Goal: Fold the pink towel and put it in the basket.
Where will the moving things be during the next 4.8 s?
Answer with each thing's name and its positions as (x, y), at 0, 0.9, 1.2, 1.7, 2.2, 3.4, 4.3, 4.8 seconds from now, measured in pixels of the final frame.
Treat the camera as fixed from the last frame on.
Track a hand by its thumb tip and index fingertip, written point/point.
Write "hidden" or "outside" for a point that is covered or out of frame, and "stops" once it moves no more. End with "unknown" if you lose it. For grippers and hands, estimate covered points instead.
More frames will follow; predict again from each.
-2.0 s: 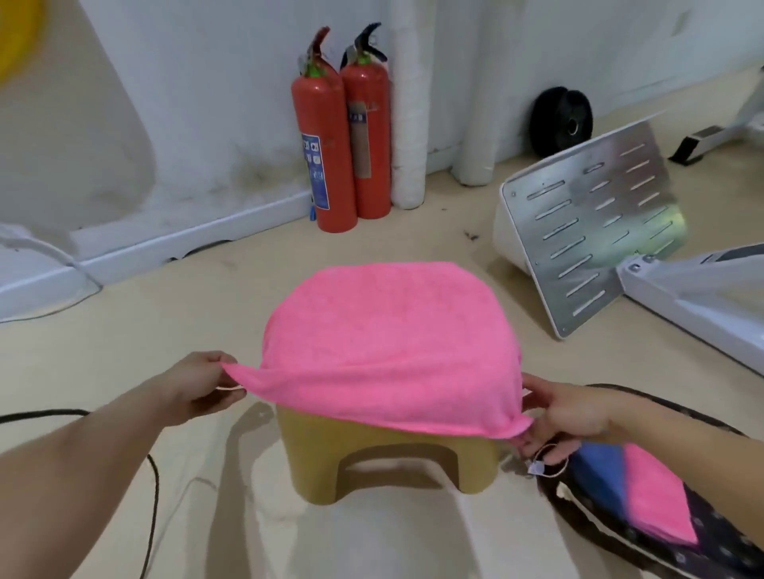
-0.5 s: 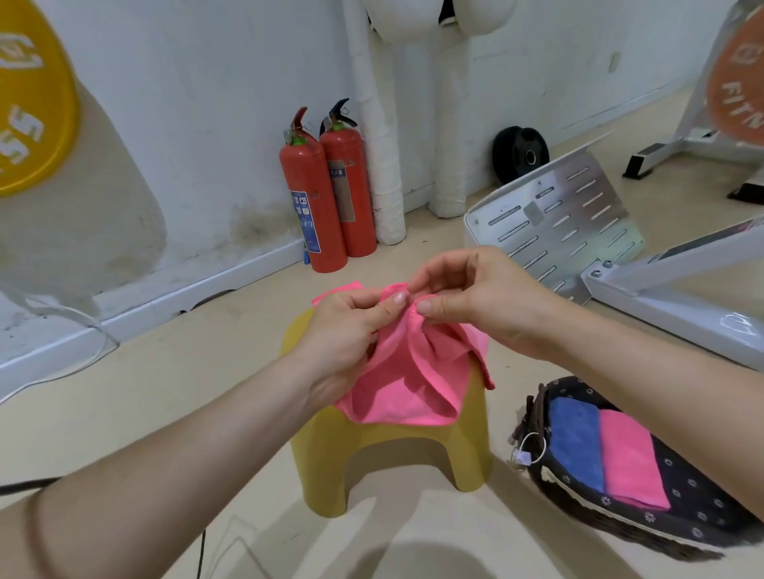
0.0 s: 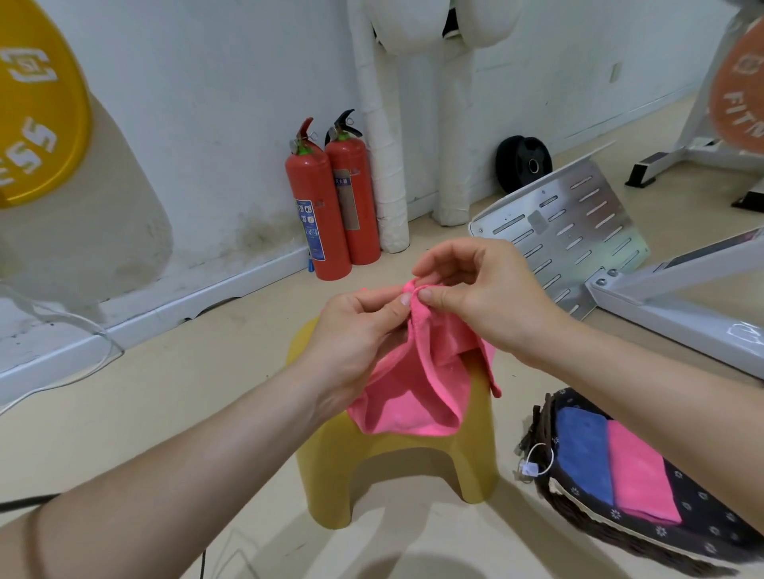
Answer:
pink towel: (418, 368) (414, 343) (408, 258) (397, 277) (396, 385) (383, 383) (392, 376) (393, 374)
left hand: (411, 300)/(432, 291) (410, 290)/(406, 265) (343, 297)/(360, 295) (224, 189)/(247, 171) (290, 344)/(304, 328) (295, 298)/(286, 288) (310, 317)/(283, 297) (309, 385)/(290, 396)
right hand: (420, 294)/(415, 275) (408, 240)/(404, 245) (448, 128)/(435, 133) (514, 117)/(501, 125) (486, 272)/(488, 280) (478, 284)/(474, 289) (441, 301)/(455, 290) (460, 364)/(474, 365)

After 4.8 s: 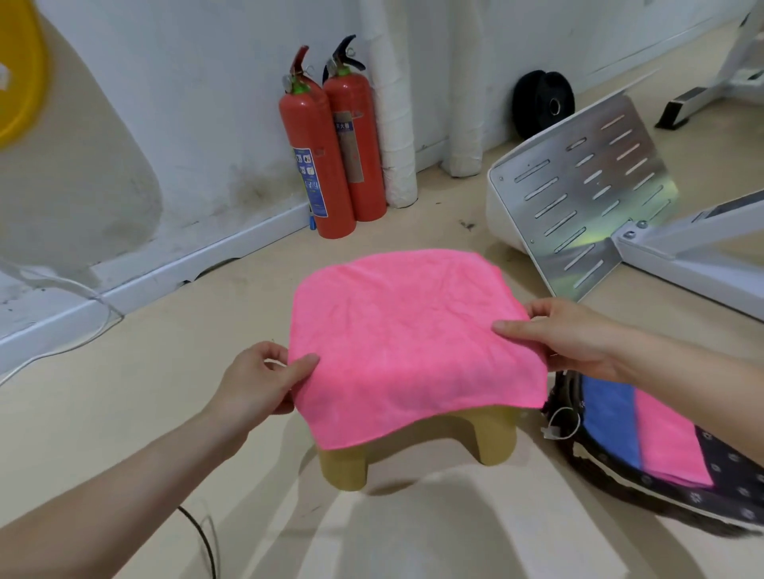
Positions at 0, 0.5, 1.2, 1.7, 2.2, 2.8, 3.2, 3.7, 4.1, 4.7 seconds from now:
pink towel: (412, 340) (414, 353) (428, 363) (424, 345) (428, 344) (417, 300) (444, 224) (434, 266) (401, 271) (395, 315)
left hand: (319, 354)/(298, 366) (337, 404)/(322, 395) (336, 445)/(348, 387) (428, 356)/(435, 323) (419, 323)/(424, 307) (429, 224)/(403, 215) (415, 212)/(431, 206) (334, 370)/(373, 339) (292, 258)/(292, 246) (294, 309)/(289, 283)
right hand: (489, 330)/(502, 329) (519, 390)/(512, 379) (560, 421)/(553, 410) (442, 340)/(429, 323) (418, 327)/(414, 309) (399, 262)/(400, 239) (425, 23)/(438, 73) (506, 79)/(485, 104) (495, 211)/(488, 216) (490, 254)/(506, 259)

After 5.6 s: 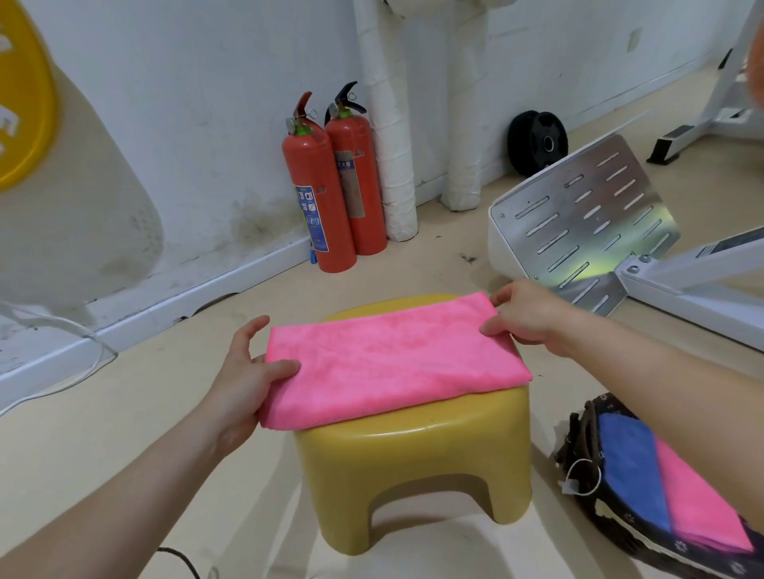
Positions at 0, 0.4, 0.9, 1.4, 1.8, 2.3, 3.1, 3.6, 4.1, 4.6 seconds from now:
pink towel: (394, 361) (388, 360) (401, 352) (406, 379) (407, 377) (408, 321) (466, 372) (426, 351) (417, 349) (443, 352)
left hand: (300, 368)/(280, 320) (300, 317)/(294, 280) (315, 271)/(337, 236) (291, 351)/(298, 350) (306, 330)/(310, 339) (275, 336)/(324, 337) (398, 362)/(449, 372) (411, 282)/(423, 276) (403, 271)/(399, 269) (379, 353)/(384, 324)
right hand: (483, 334)/(481, 318) (411, 360)/(417, 273) (429, 343)/(414, 337) (488, 347)/(498, 344) (497, 358)/(495, 347) (538, 272)/(511, 269) (481, 299)/(482, 281) (416, 298)/(400, 279) (400, 300)/(390, 261) (438, 273)/(408, 242)

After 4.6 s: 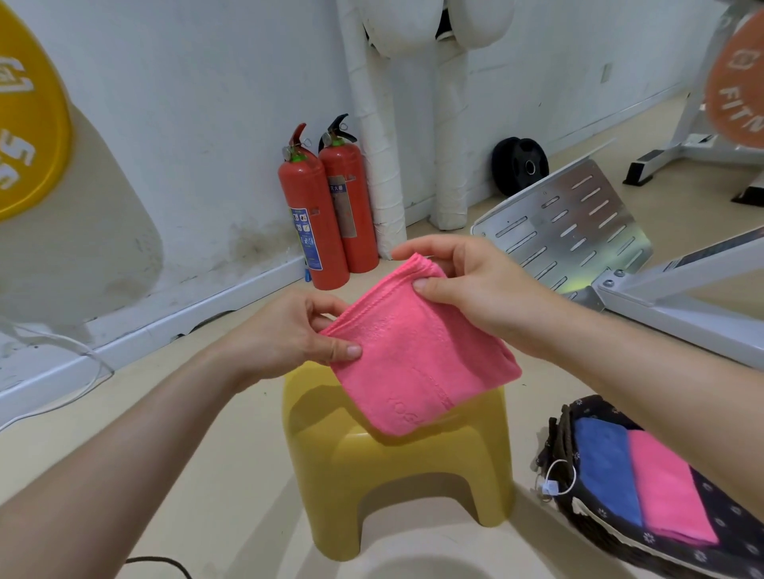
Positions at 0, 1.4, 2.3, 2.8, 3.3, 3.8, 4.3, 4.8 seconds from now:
pink towel: (418, 352) (377, 375) (418, 361) (414, 362) (409, 362) (414, 355) (411, 375) (407, 372)
left hand: (362, 355)/(367, 330) (383, 281)/(389, 295) (374, 408)/(408, 376) (375, 382)/(387, 369) (373, 399)/(388, 385) (385, 392)/(404, 378) (413, 429)/(403, 404) (386, 365)/(383, 371)
right hand: (412, 284)/(385, 257) (419, 353)/(401, 299) (467, 355)/(441, 354) (446, 369)/(434, 369) (432, 409)/(438, 388) (457, 394)/(426, 376) (449, 391)/(441, 390) (425, 360)/(427, 349)

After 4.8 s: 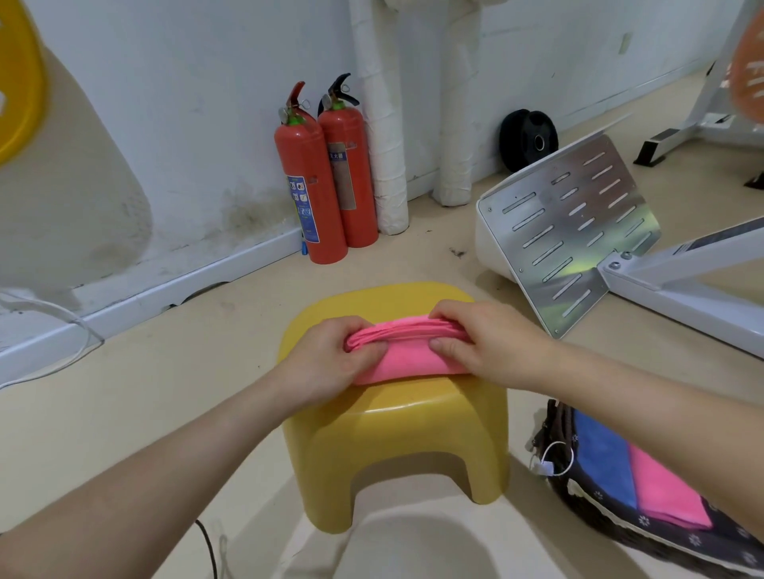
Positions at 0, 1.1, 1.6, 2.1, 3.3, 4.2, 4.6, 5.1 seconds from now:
pink towel: (407, 350) (402, 346) (411, 340) (409, 322) (576, 329) (753, 479) (724, 479) (727, 485)
left hand: (385, 342)/(382, 348) (377, 319)/(389, 317) (396, 366)/(393, 327) (383, 324)/(383, 323) (583, 351)/(576, 296) (745, 512)/outside (732, 518)/(728, 498) (713, 488)/(708, 472)
right hand: (427, 338)/(429, 327) (415, 372)/(406, 326) (434, 351)/(403, 329) (441, 322)/(432, 307) (590, 286)/(575, 280) (746, 446)/(722, 421) (743, 463)/(731, 437) (744, 493)/(716, 462)

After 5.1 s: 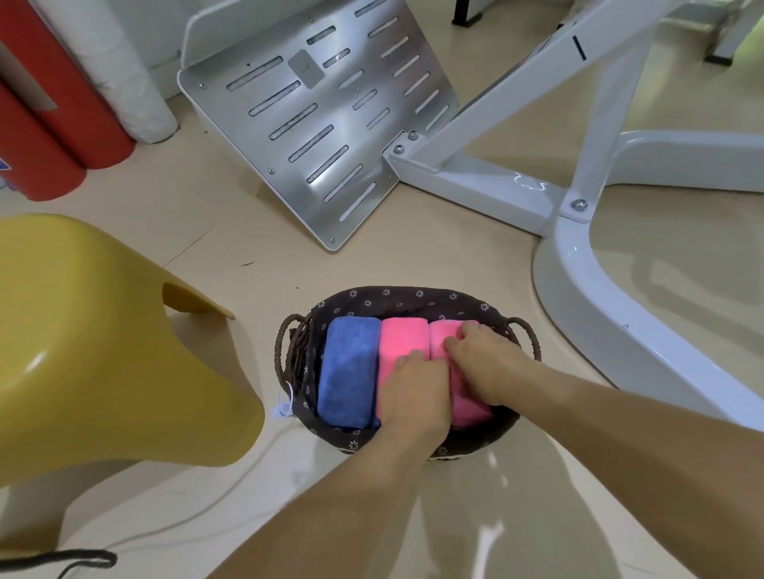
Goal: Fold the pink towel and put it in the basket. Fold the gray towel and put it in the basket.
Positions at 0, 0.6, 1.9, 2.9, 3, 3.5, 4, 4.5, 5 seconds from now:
left hand: (437, 381)/(440, 364) (454, 409)/(445, 333) (252, 387)/(275, 400) unknown
right hand: (469, 373)/(455, 348) (458, 377)/(451, 329) (382, 365)/(378, 348) unknown

